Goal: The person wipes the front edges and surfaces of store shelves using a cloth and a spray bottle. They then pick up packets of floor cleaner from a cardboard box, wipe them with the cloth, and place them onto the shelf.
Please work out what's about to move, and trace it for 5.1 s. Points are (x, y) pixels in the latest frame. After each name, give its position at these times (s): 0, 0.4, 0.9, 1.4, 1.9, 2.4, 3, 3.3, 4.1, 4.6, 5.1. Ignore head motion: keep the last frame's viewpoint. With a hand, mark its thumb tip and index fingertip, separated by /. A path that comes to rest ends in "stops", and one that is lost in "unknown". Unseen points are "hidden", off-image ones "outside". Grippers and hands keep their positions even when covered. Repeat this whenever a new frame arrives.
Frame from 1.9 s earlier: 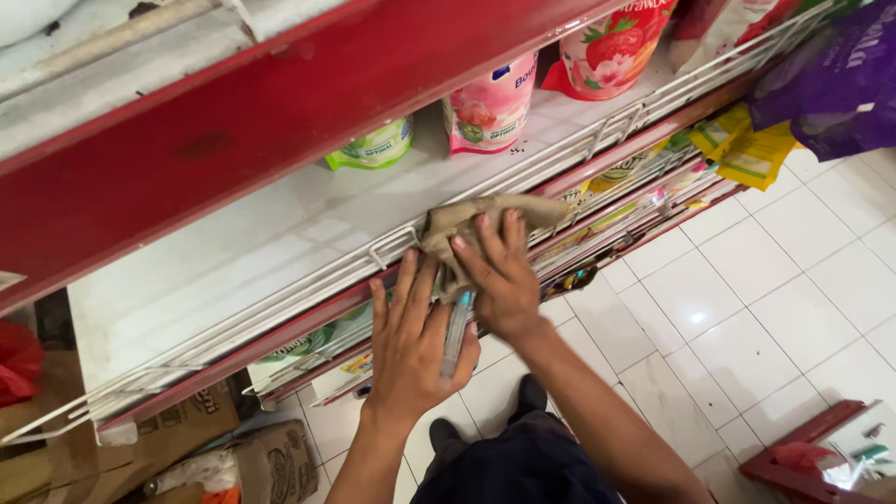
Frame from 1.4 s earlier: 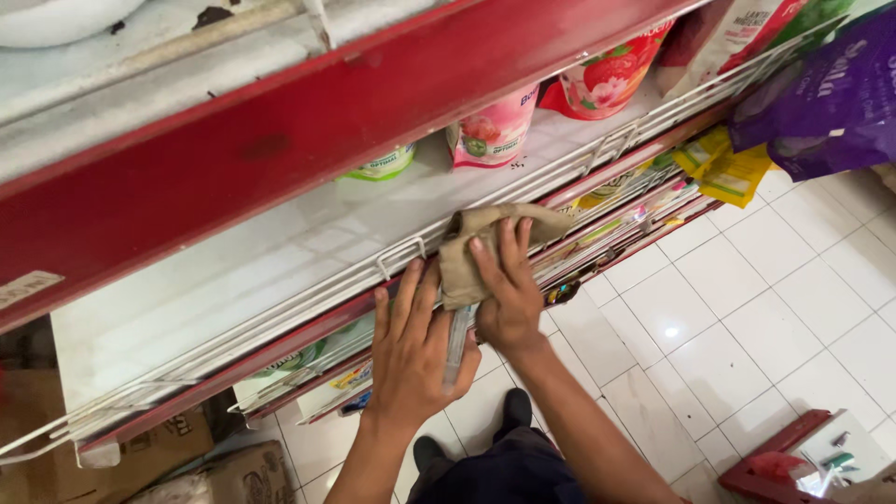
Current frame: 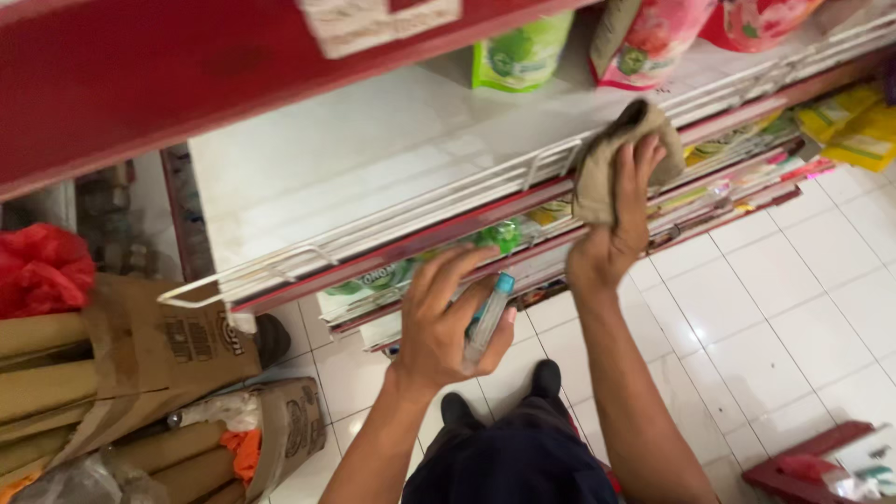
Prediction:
khaki cleaning cloth: (623, 158) (635, 192) (573, 241) (398, 300) (529, 297) (354, 346) (461, 303) (503, 319) (318, 349) (276, 331) (210, 291)
blue spray bottle: (487, 322) (500, 341) (446, 371) (391, 406) (387, 419) (338, 501) (356, 482) (367, 486) (256, 496) (153, 443) (154, 341)
left hand: (507, 310)/(496, 281) (511, 305)/(498, 297) (454, 335)/(451, 317) (370, 381)/(366, 376) (383, 389)/(377, 369) (335, 472)/(334, 440) (361, 448)/(369, 417) (373, 454)/(385, 424) (230, 469)/(260, 423) (136, 399)/(180, 365) (156, 263)/(182, 268)
right hand: (611, 205)/(627, 144) (633, 222)/(641, 173) (565, 261)/(537, 238) (411, 329)/(365, 311) (530, 311)/(493, 301) (383, 395)/(317, 386) (482, 337)/(426, 329) (521, 356)/(479, 318) (350, 381)/(287, 357) (278, 368)/(225, 368) (254, 304)/(184, 255)

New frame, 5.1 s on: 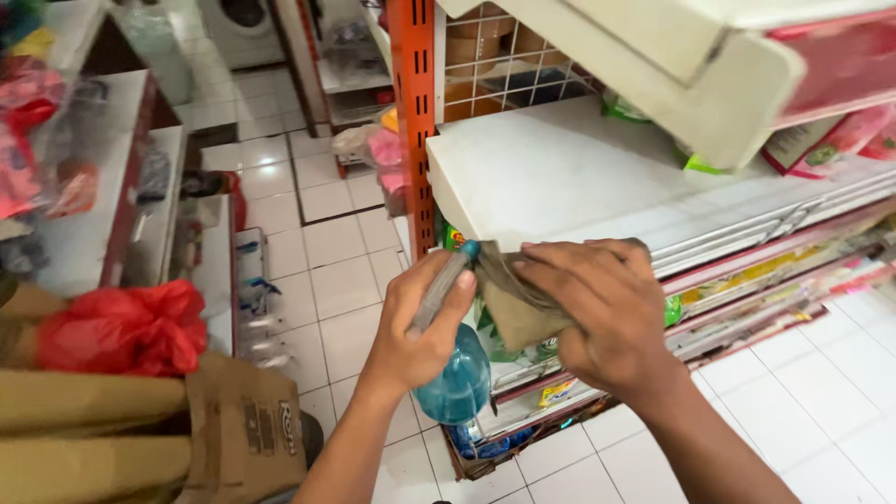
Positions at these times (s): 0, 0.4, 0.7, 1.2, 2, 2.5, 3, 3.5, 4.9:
khaki cleaning cloth: (539, 290) (575, 262) (597, 245) (591, 250) (507, 219) (471, 187) (525, 223) (488, 199) (597, 178)
blue spray bottle: (451, 350) (443, 335) (427, 330) (423, 328) (441, 295) (415, 295) (410, 283) (418, 274) (478, 278)
left hand: (471, 273)/(466, 284) (480, 244)/(479, 259) (482, 235)/(476, 249) (490, 233)/(473, 267) (451, 242)/(458, 232) (436, 251)/(447, 245) (432, 255)/(446, 251) (426, 242)/(448, 241) (516, 276)/(512, 266)
right hand: (576, 301)/(529, 256) (633, 272)/(582, 218) (657, 258)/(612, 203) (649, 263)/(600, 211) (541, 229)/(473, 214) (508, 187)/(454, 173) (543, 237)/(491, 218) (511, 209)/(464, 195) (611, 182)/(588, 187)

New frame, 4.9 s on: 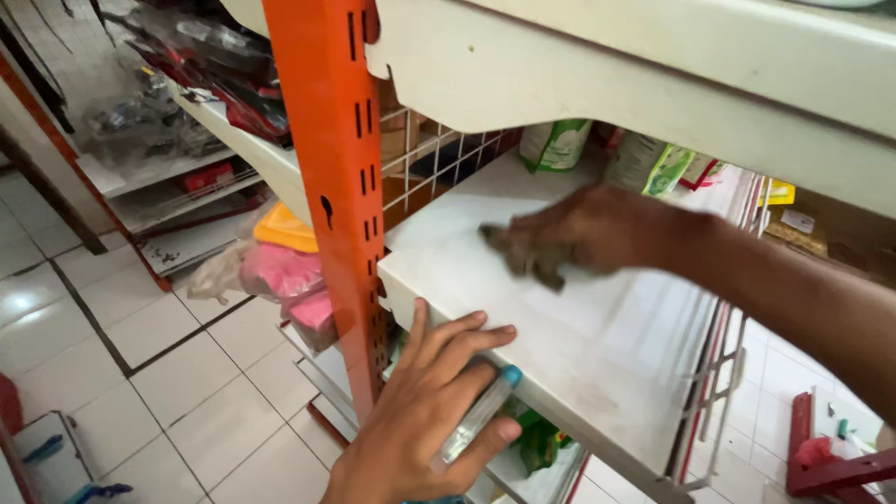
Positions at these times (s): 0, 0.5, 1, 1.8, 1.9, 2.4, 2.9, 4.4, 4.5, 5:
khaki cleaning cloth: (529, 252) (475, 291) (546, 223) (597, 250) (584, 276) (508, 332) (517, 398) (446, 379) (457, 387) outside
blue spray bottle: (469, 434) (457, 431) (463, 446) (493, 464) (484, 458) (474, 439) (454, 491) outside outside outside
left hand: (518, 424)/(494, 394) (501, 433)/(500, 379) (518, 432)/(514, 401) (545, 459)/(531, 429) (531, 453)/(524, 424) (495, 413)/(496, 378) (501, 474)/(476, 459) (428, 491)/(433, 459) (440, 503)/(440, 472) outside
right hand: (544, 254)/(523, 264) (503, 327)/(468, 296) (551, 232)/(535, 199) (625, 311)/(624, 289) (618, 350)/(611, 299) (567, 389)/(523, 327) (556, 451)/(512, 403) (429, 460)/(404, 395) (446, 471)/(426, 408) outside

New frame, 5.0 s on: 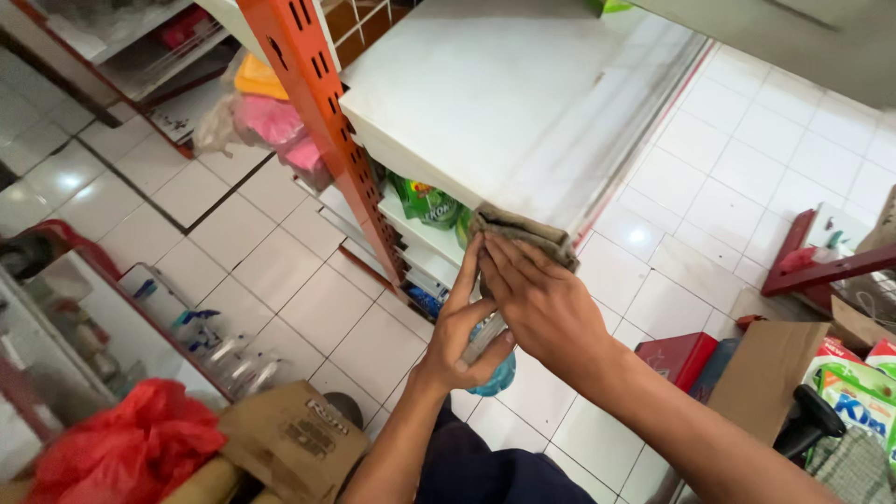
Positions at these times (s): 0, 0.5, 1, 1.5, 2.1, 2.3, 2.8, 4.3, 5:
khaki cleaning cloth: (522, 241) (633, 290) (571, 264) (661, 139) (642, 208) (637, 197) (565, 165) (502, 270) (490, 290)
blue spray bottle: (489, 357) (572, 426) (589, 408) (604, 325) (597, 251) (594, 247) (558, 264) (466, 364) (486, 375)
left hand: (508, 331)/(511, 305) (598, 409)/(590, 380) (619, 391)/(596, 354) (619, 306)/(611, 289) (594, 194)/(586, 207) (590, 195)/(581, 204) (551, 234)/(534, 226) (458, 341)/(448, 325) (474, 347)/(471, 331)
right hand: (511, 298)/(491, 245) (652, 319)/(619, 288) (596, 295)/(573, 275) (673, 152)/(671, 135) (648, 204)/(637, 198) (644, 188)/(634, 182) (556, 197)/(550, 180) (524, 282)/(510, 253) (514, 304)/(485, 295)

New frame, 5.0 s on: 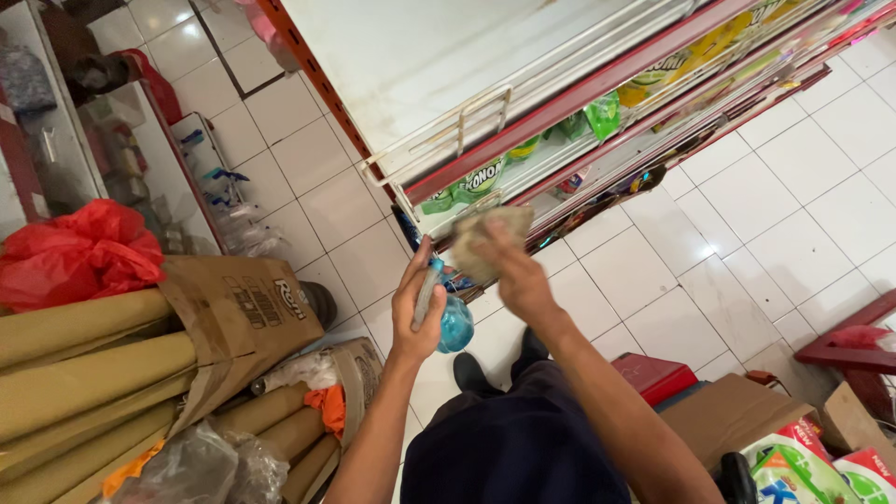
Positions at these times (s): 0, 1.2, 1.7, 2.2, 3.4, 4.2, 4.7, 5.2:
khaki cleaning cloth: (489, 242) (492, 213) (613, 142) (655, 117) (715, 98) (782, 95) (843, 51) (833, 56)
blue spray bottle: (445, 312) (471, 280) (561, 242) (639, 190) (698, 156) (787, 129) (810, 135) (812, 132)
left hand: (441, 282)/(450, 271) (469, 261)/(463, 238) (566, 223)/(559, 210) (651, 174)/(633, 157) (718, 144)/(703, 124) (816, 126)/(788, 108) (842, 118)/(809, 95) (839, 117)/(814, 102)
right hand: (509, 265)/(480, 245) (497, 245)/(469, 225) (635, 176)/(608, 168) (673, 137)/(655, 121) (700, 136)/(708, 91) (763, 130)/(767, 97) (816, 85)/(831, 43) (818, 88)/(840, 44)

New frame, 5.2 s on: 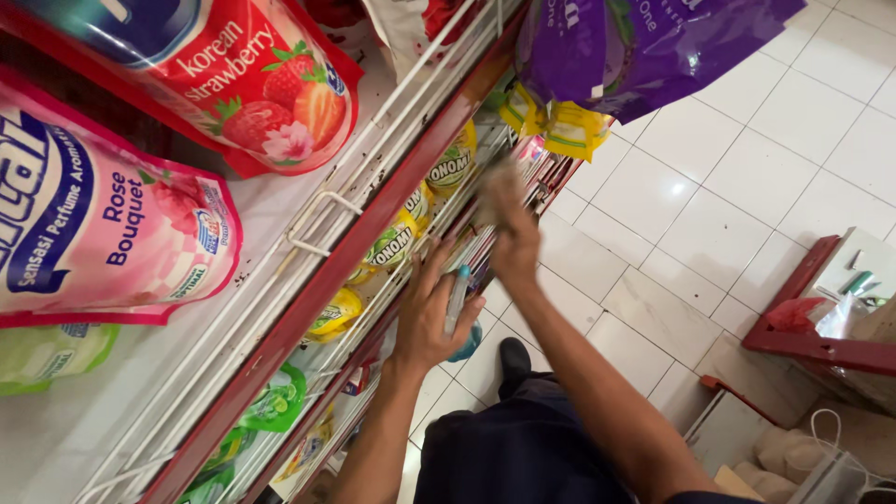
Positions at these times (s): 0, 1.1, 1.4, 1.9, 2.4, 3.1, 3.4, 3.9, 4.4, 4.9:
khaki cleaning cloth: (497, 192) (554, 261) (524, 218) (496, 266) (478, 261) (477, 260) (518, 223) (523, 240) (501, 264) (424, 304)
blue spray bottle: (462, 319) (483, 307) (469, 318) (472, 305) (465, 302) (466, 307) (473, 316) (465, 324) (456, 326) (408, 365)
left hand: (482, 298)/(464, 275) (501, 256)/(490, 256) (482, 284)/(473, 266) (481, 289)/(467, 260) (475, 289)/(460, 253) (477, 296)/(465, 261) (482, 304)/(463, 266) (473, 315)/(459, 284) (464, 322)/(451, 296) (418, 361)/(404, 331)
right hand: (502, 222)/(493, 184) (566, 267)/(562, 253) (534, 225)/(526, 211) (513, 274)/(506, 260) (493, 274)/(480, 247) (491, 279)/(478, 253) (519, 242)/(515, 212) (535, 249)/(527, 220) (518, 267)/(510, 249) (442, 337)/(431, 309)

